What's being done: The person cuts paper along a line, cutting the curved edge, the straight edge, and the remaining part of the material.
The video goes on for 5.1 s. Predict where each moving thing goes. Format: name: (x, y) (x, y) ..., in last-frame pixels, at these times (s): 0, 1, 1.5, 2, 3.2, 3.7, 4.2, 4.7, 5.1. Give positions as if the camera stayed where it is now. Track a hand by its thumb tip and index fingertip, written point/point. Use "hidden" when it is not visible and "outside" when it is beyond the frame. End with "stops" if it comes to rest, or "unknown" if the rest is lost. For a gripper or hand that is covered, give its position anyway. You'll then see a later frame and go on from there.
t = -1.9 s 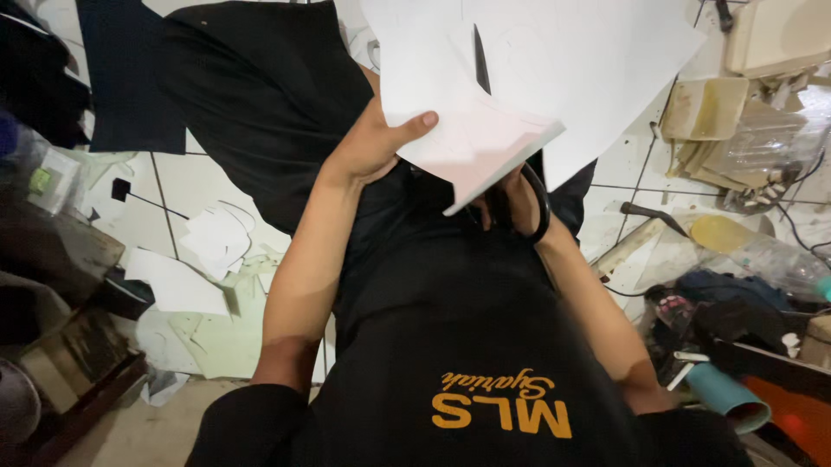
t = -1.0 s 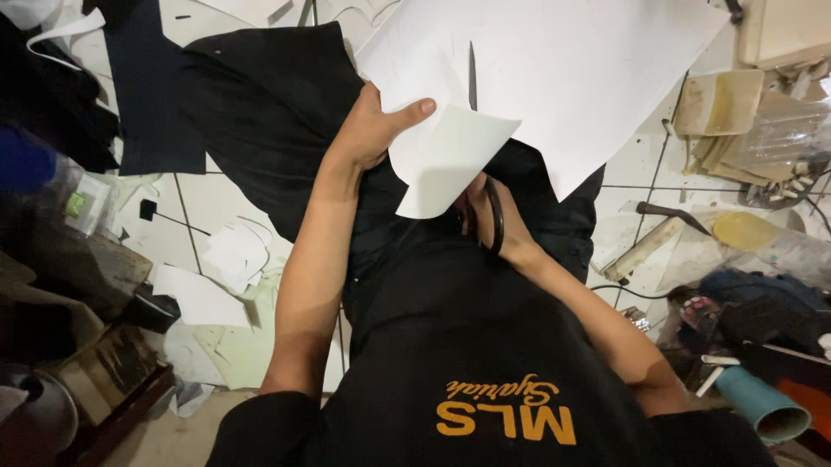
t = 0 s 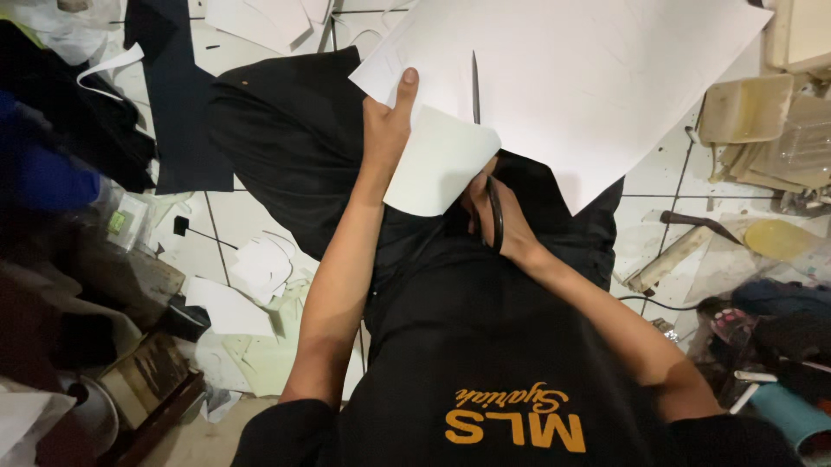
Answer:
large black scissors: (483, 162) (482, 141) (500, 89) (487, 62) (453, 107) (488, 207) (493, 228) (496, 207) (492, 209)
large white paper sheet: (571, 78) (568, 70) (590, 22) outside (346, 40) stops
white paper pattern piece with pencil marks: hidden hidden hidden hidden (344, 145) (379, 164) (397, 191) (395, 193) (389, 199)
left hand: (413, 80)/(419, 87) (405, 71)/(399, 65) (395, 90)/(386, 72) (375, 92)/(361, 56) (328, 81)/(328, 126) (342, 178)/(354, 177) (358, 198)/(377, 203) (353, 189)/(363, 222) (353, 187)/(347, 237)
right hand: (477, 184)/(474, 228) (483, 154)/(475, 213) (553, 77)/(498, 168) (535, 52)/(486, 145) (467, 177)/(475, 188) (500, 300)/(465, 224) (533, 327)/(470, 258) (514, 304)/(500, 261) (499, 302)/(502, 266)

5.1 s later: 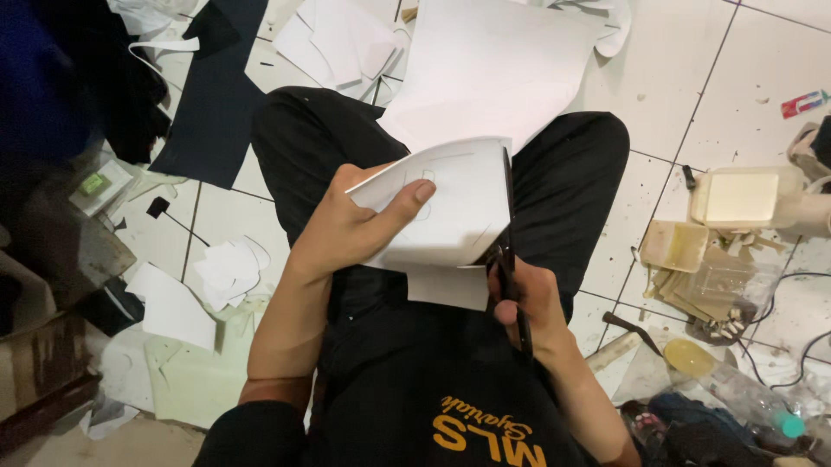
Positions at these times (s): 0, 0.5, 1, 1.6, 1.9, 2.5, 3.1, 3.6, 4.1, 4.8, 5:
large black scissors: (505, 250) (580, 207) (636, 152) (501, 242) (495, 243) (502, 243) (512, 230) (513, 231) (511, 256) (524, 250) (526, 246)
white paper pattern piece with pencil marks: (448, 210) (444, 223) (485, 186) (363, 126) (422, 134) (413, 139) (431, 144) (453, 144) (464, 113) (489, 123) (490, 128)
left hand: (424, 193)/(400, 233) (447, 223)/(420, 211) (482, 316)/(504, 260) (480, 187)/(438, 146) (483, 196)/(437, 154) (493, 188)/(432, 143) (512, 200)/(455, 143) (487, 190)/(442, 150) (469, 153)/(349, 56) (493, 201)/(483, 145) (490, 196)/(476, 134)
right hand: (503, 325)/(497, 304) (533, 278)/(511, 268) (511, 210)/(545, 185) (491, 326)/(463, 254) (492, 326)/(466, 265) (499, 322)/(481, 289) (508, 313)/(487, 282) (504, 300)/(490, 290) (523, 317)/(496, 307) (532, 329)/(485, 264) (535, 327)/(488, 270)

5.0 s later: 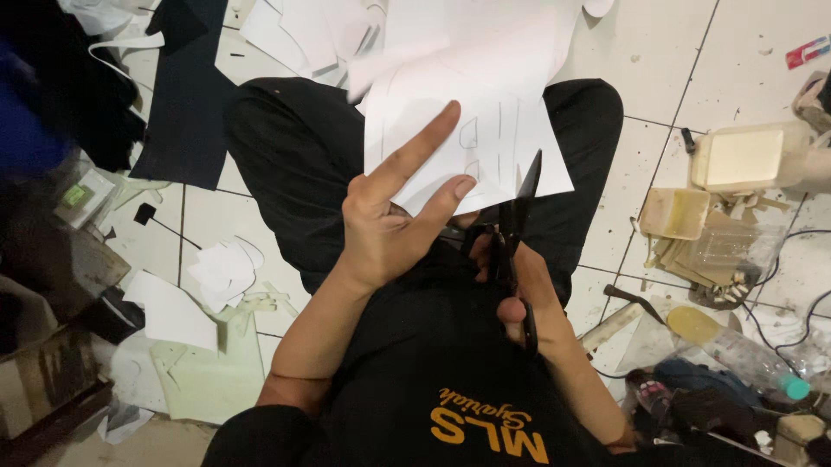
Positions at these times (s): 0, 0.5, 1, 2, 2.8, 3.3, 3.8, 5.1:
large black scissors: (512, 236) (512, 235) (512, 239) (519, 237) (496, 253) (506, 261) (512, 259) (522, 267)
white paper pattern piece with pencil marks: (461, 117) (461, 108) (462, 108) (479, 128) (483, 112) (513, 151) (517, 155) (508, 156)
left hand: (468, 189)/(445, 125) (467, 185)/(436, 115) (470, 193)/(435, 124) (479, 219)/(457, 148) (457, 182)/(463, 92) (472, 217)/(506, 115) (479, 219)/(514, 115) (469, 198)/(498, 105)
right hand: (523, 324)/(476, 262) (525, 319)/(478, 274) (525, 329)/(483, 289) (529, 315)/(498, 287) (522, 327)/(502, 314) (546, 340)/(496, 309) (564, 340)/(508, 318) (566, 340)/(533, 330)

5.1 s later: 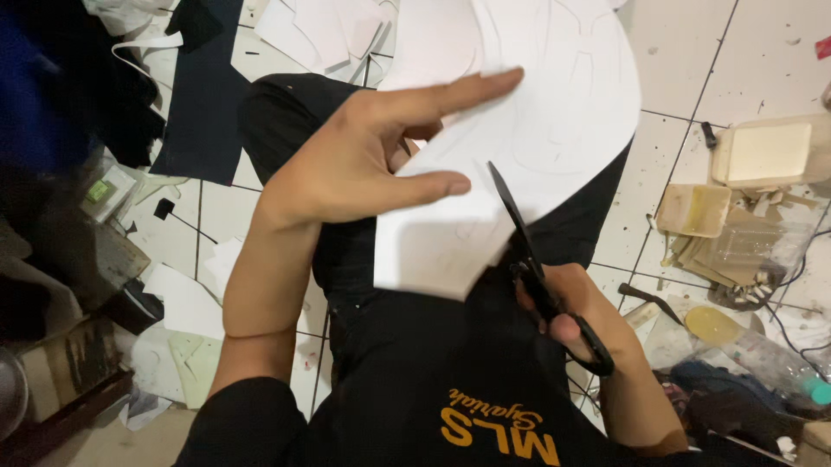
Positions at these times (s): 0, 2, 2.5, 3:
large black scissors: (530, 259) (551, 197) (544, 209) (538, 229)
white paper pattern piece with pencil marks: (513, 143) (526, 161) (514, 146) (495, 154)
left hand: (473, 186)/(502, 91) (526, 210)/(505, 102) (515, 210)/(484, 109) (512, 220)/(487, 129)
right hand: (573, 332)/(542, 323) (543, 240)/(541, 249) (533, 234)/(549, 250) (516, 225)/(511, 230)

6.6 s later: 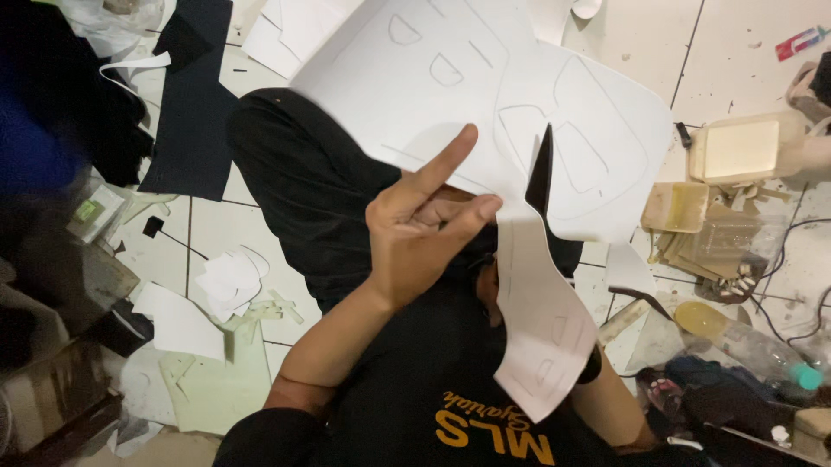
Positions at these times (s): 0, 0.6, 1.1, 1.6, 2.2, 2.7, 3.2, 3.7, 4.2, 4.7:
large black scissors: (539, 195) (535, 198) (521, 209) (518, 251) (512, 255) (520, 261) (529, 251) (534, 246) (532, 275) (519, 289)
white paper pattern piece with pencil marks: (487, 143) (480, 147) (467, 143) (480, 156) (474, 155) (471, 161) (461, 161) (468, 159) (471, 165) (458, 155)
left hand: (495, 207)/(468, 144) (493, 215)/(456, 151) (484, 213)/(452, 139) (476, 227)/(470, 134) (464, 212)/(456, 125) (479, 226)/(469, 145) (472, 211)/(448, 148) (481, 224)/(463, 162) (491, 224)/(467, 163) (457, 197)/(448, 143)
right hand: (561, 300)/(499, 297) (529, 258)/(506, 268) (506, 319)/(489, 291) (570, 344)/(506, 277) (570, 348)/(520, 324) (531, 331)/(500, 276) (581, 318)/(530, 278) (532, 316)/(498, 279) (521, 334)/(489, 266) (512, 321)/(472, 285)

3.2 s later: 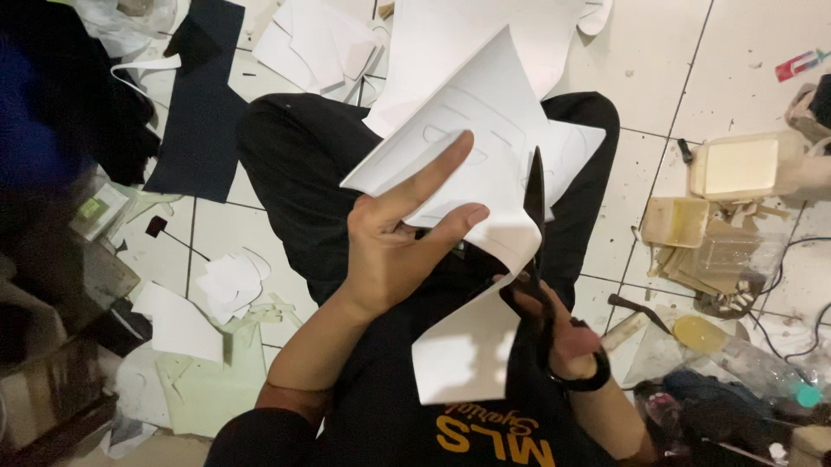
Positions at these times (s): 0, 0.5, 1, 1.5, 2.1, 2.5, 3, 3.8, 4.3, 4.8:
large black scissors: (532, 259) (539, 255) (536, 283) (524, 297) (518, 235) (518, 231) (515, 232) (575, 96) (591, 151) (593, 141)
white paper pattern piece with pencil marks: (474, 169) (480, 167) (482, 173) (470, 162) (463, 175) (460, 178) (455, 194) (490, 139) (442, 107) hidden
left hand: (483, 218)/(461, 155) (491, 231)/(476, 170) (500, 231)/(478, 170) (468, 204)/(460, 150) (440, 205)/(458, 135) (442, 206)/(461, 133) (442, 219)/(469, 151) (497, 205)/(502, 190) (432, 86)/(411, 96) unknown
right hand: (584, 327)/(533, 286) (536, 324)/(502, 287) (525, 341)/(493, 273) (518, 328)/(477, 291) (539, 328)/(480, 249) (531, 313)/(500, 288) (523, 310)/(500, 286) (500, 168)/(524, 187) (566, 180)/(576, 189) (567, 179)/(580, 189)

